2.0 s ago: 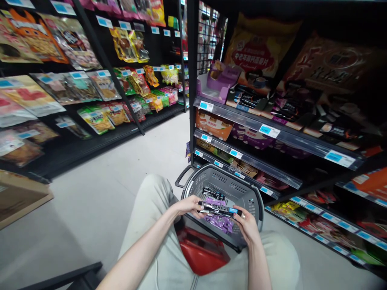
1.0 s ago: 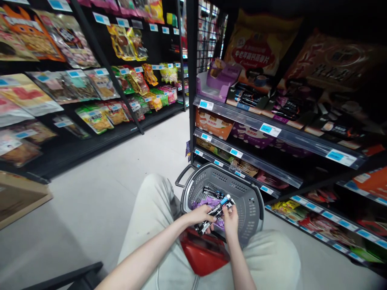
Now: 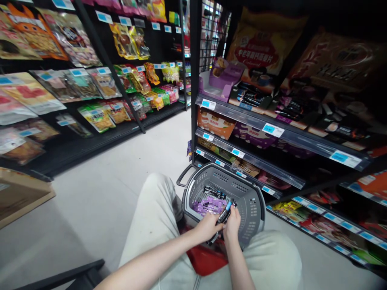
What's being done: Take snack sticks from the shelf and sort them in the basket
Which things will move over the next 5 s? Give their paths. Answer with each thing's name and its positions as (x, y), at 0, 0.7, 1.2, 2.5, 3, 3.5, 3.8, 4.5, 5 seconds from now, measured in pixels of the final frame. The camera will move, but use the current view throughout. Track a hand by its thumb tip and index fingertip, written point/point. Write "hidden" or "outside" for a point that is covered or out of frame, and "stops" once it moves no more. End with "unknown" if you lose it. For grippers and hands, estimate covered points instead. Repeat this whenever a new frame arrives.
bunch of black snack sticks: (223, 218) (231, 216) (223, 201) hidden hidden hidden hidden hidden hidden
bunch of black snack sticks: hidden hidden hidden hidden hidden (251, 84) (225, 180) (218, 210) (215, 216)
left hand: (224, 225)/(226, 224) (224, 230)/(227, 223) (208, 192)/(209, 195) unknown
right hand: (231, 205)/(228, 208) (248, 205)/(245, 208) (242, 206)/(243, 206) (245, 136)/(242, 140) (254, 100)/(257, 102) (264, 80)/(267, 84) (236, 170)/(238, 176) (230, 201)/(231, 206) (223, 204)/(225, 210)

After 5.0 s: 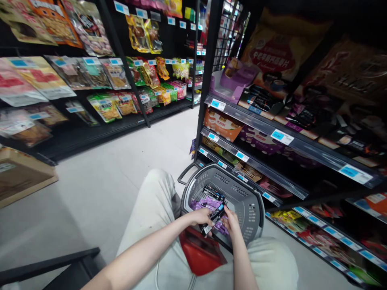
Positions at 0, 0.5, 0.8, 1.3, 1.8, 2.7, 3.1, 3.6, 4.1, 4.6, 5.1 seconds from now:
bunch of black snack sticks: (214, 218) (213, 217) (212, 215) (217, 209) (213, 216) (213, 202) (214, 200) (218, 199) (226, 209) (216, 217) (210, 218)
left hand: (216, 227)/(216, 224) (219, 214)/(218, 219) (216, 212)/(215, 218) (212, 212)/(210, 214) (216, 215)/(221, 214) (216, 203)/(214, 195) (209, 192)/(209, 186) (208, 193)/(205, 182) (216, 219)/(216, 213) (220, 218)/(221, 220) (219, 213)/(218, 219)
right hand: (223, 207)/(224, 213) (224, 206)/(225, 207) (224, 207)/(225, 206) (224, 209)/(222, 202) (227, 206)/(228, 203) (214, 208)/(217, 200) (214, 210)/(219, 197) (235, 215)/(238, 201) (244, 211)/(242, 205) (231, 210)/(230, 205) (223, 214)/(223, 206)

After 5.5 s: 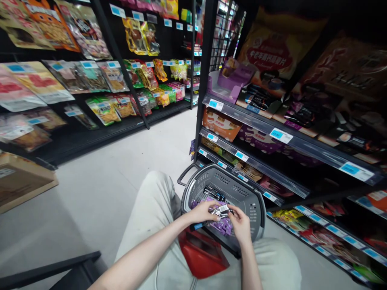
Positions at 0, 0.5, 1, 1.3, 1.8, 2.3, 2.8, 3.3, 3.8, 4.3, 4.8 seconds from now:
bunch of black snack sticks: (214, 215) (217, 214) (218, 213) (217, 216) (219, 220) (229, 211) (231, 214) (229, 206) (225, 205) (219, 201) (205, 200)
left hand: (220, 220)/(222, 209) (219, 221)/(224, 208) (217, 214)/(223, 205) (217, 219)/(214, 220) (211, 231)/(224, 223) (213, 211)/(220, 205) (214, 216)/(223, 211) (217, 206)/(218, 201) (209, 195)/(212, 198) (210, 196)/(209, 194) (208, 192)/(208, 189)
right hand: (228, 212)/(227, 206) (228, 212)/(228, 212) (231, 210)/(231, 210) (233, 209)/(236, 206) (235, 208)/(238, 207) (245, 210)/(247, 208) (248, 209)/(250, 207) (249, 208)/(253, 204) (243, 206)/(245, 205) (231, 209)/(235, 207) (209, 213)/(211, 213)

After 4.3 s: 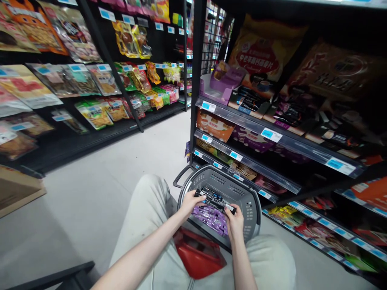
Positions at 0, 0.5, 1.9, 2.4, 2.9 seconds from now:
bunch of black snack sticks: (215, 201) (201, 201) (199, 201) (196, 199) (225, 204)
left hand: (206, 197)/(204, 195) (203, 192)/(203, 189) (200, 187)/(203, 188) (190, 181)/(193, 184) (207, 199)/(205, 201)
right hand: (226, 208)/(230, 206) (205, 213)/(207, 213) (196, 218)/(196, 221) (205, 213)/(202, 214) (246, 206)/(241, 209)

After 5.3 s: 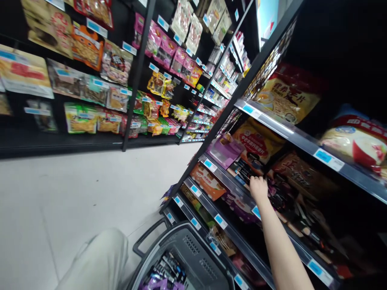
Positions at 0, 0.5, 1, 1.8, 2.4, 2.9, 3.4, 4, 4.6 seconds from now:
bunch of black snack sticks: hidden hidden (254, 195) outside outside outside outside outside outside
right hand: (252, 183)/(252, 182) (253, 178)/(253, 178) (268, 204)/(267, 197) outside outside outside outside outside outside

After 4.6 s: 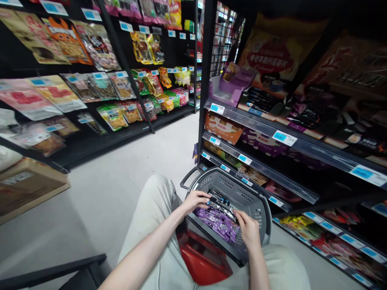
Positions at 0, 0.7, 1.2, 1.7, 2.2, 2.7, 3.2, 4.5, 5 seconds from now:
bunch of black snack sticks: (220, 207) (220, 207) (221, 206) (220, 201) (229, 214) (220, 227) (220, 228) (219, 226) (223, 215)
right hand: (236, 214)/(233, 212) (235, 213)/(233, 215) (235, 210)/(235, 214) (233, 208)/(238, 211) (246, 210)/(248, 206) (231, 209)/(231, 203) (232, 206)/(229, 207) (232, 207)/(232, 206) (225, 214)/(225, 208)

